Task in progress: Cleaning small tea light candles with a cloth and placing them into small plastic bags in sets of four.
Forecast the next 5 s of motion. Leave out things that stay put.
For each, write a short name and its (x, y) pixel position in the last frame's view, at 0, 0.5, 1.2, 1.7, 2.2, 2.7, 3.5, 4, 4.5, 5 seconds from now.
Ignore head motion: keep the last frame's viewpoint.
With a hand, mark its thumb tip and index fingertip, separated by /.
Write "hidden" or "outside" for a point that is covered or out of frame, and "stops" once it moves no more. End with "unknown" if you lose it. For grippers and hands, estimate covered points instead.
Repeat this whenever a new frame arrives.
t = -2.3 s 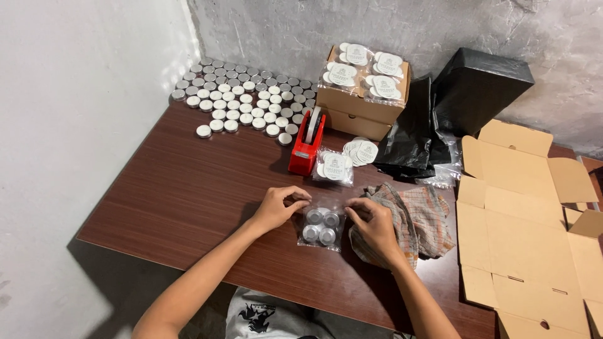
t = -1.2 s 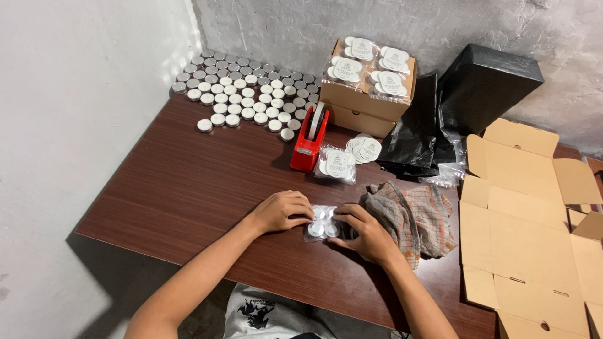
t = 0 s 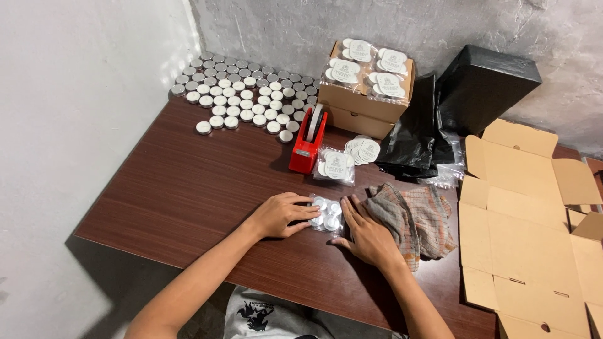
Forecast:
left hand: (309, 223)/(319, 215) (308, 221)/(317, 213) (309, 225)/(312, 220) (303, 142)/(298, 145) (305, 146)/(300, 147) (302, 161)/(300, 160) (317, 202)/(318, 201) (319, 206)/(319, 205) stops
right hand: (330, 241)/(341, 201) (323, 257)/(328, 208) (331, 234)/(321, 214) (329, 233)/(322, 210) (328, 234)/(323, 210) (329, 233)/(323, 211) (329, 231)/(325, 215) (330, 231)/(331, 216) (327, 235)/(337, 206) (334, 228)/(336, 204)

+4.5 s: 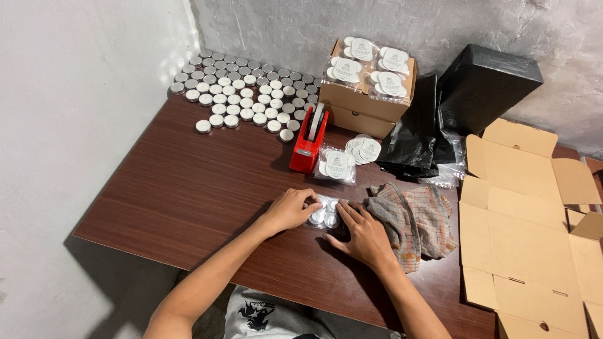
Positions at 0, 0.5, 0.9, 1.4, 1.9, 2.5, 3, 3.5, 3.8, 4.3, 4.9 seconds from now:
left hand: (318, 206)/(318, 203) (320, 207)/(319, 205) (318, 211)/(313, 197) (321, 212)/(311, 198) (314, 229)/(317, 202) (310, 229)/(321, 215) (311, 227)/(312, 222) (311, 227)/(312, 222) (311, 227)/(309, 221) (310, 226)/(309, 205) (311, 226)/(309, 206)
right hand: (327, 234)/(338, 206) (334, 227)/(337, 204) (330, 230)/(330, 207) (325, 232)/(325, 211) (324, 232)/(324, 212) (324, 233)/(324, 213) (323, 234)/(321, 213) (322, 234)/(321, 211) (323, 233)/(322, 209) (322, 233)/(322, 217) (323, 232)/(322, 210)

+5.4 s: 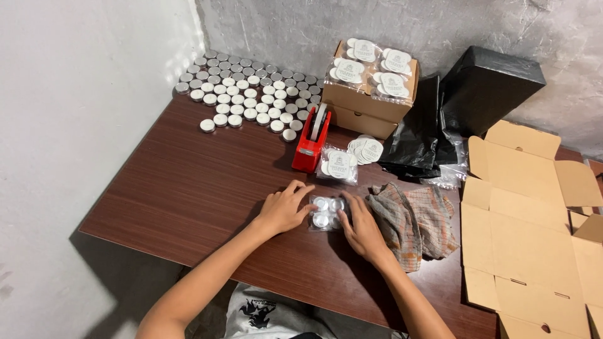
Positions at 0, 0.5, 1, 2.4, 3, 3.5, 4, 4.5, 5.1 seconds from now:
clear plastic bag of four tea lights: (327, 213) (326, 223) (328, 209) (338, 160) stops
tea light candle in metal cup: (288, 135) (288, 135) (288, 135) (288, 135) (288, 135) (288, 135) (288, 135) (287, 135) (321, 191)
left hand: (316, 205)/(314, 191) (321, 221)/(322, 203) (318, 228)/(319, 194) (300, 160)/(299, 166) (298, 158)/(297, 165) (299, 167)/(287, 156) (293, 172)/(287, 157) (276, 149)/(284, 137) (321, 204)/(324, 185)
right hand: (339, 209)/(340, 192) (339, 228)/(343, 211) (330, 232)/(338, 198) (336, 177)/(332, 147) (338, 185)/(344, 143) (376, 205)/(387, 191) (381, 208)/(385, 189) (381, 205)/(385, 193) (371, 205)/(368, 199)

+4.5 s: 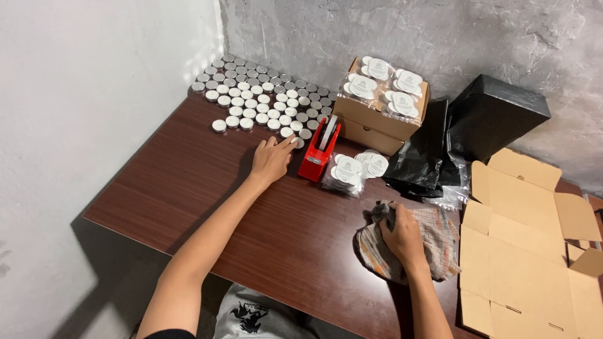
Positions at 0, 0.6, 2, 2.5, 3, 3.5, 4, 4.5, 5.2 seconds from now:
tea light candle in metal cup: (298, 143) (328, 201) (352, 213) stops
left hand: (287, 156)/(295, 145) (327, 213)/(332, 195) (353, 216)/(356, 204) (352, 210)/(357, 200) (355, 217)/(357, 206) (357, 217)/(357, 208) (354, 216)/(357, 204) (354, 220)/(357, 206) (357, 219)/(363, 201)
right hand: (385, 220)/(389, 209) (375, 219)/(372, 212) (358, 219)/(354, 211) (359, 216)/(358, 213) (359, 214)/(354, 213) (360, 214)/(355, 210) (361, 212)/(358, 209) (366, 210)/(360, 207) (362, 216)/(360, 203)

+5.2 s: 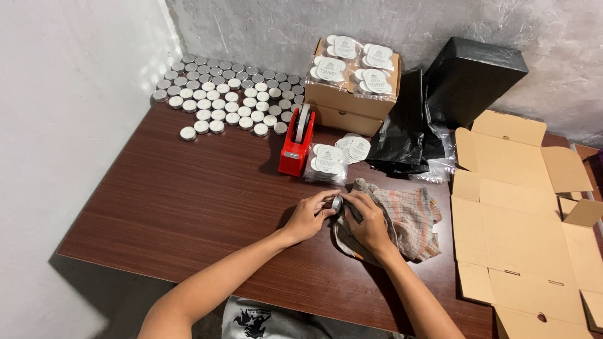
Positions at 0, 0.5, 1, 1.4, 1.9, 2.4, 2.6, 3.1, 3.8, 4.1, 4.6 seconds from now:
right hand: (346, 206)/(341, 193) (340, 213)/(337, 210) (344, 204)/(339, 201) (337, 213)/(338, 208) (342, 205)/(343, 201) (344, 204)/(342, 202) (343, 205)/(341, 203) (345, 205)/(342, 206) (346, 202)/(342, 198) (344, 208)/(338, 202) (343, 212)/(346, 184)

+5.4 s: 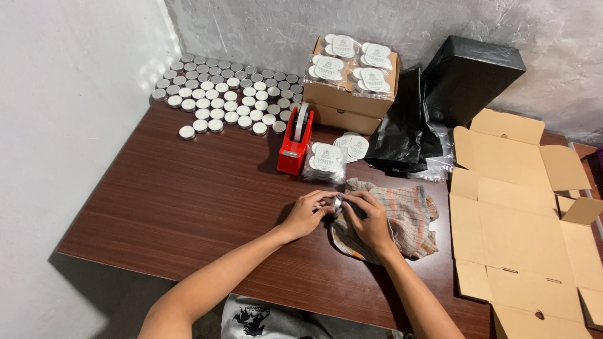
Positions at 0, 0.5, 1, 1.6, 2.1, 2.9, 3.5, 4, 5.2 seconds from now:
right hand: (344, 201)/(340, 196) (338, 211)/(335, 213) (343, 202)/(342, 199) (344, 199)/(342, 195) (345, 200)/(342, 196) (340, 206)/(342, 202) (343, 202)/(341, 196) (341, 207)/(337, 205) (343, 204)/(340, 195)

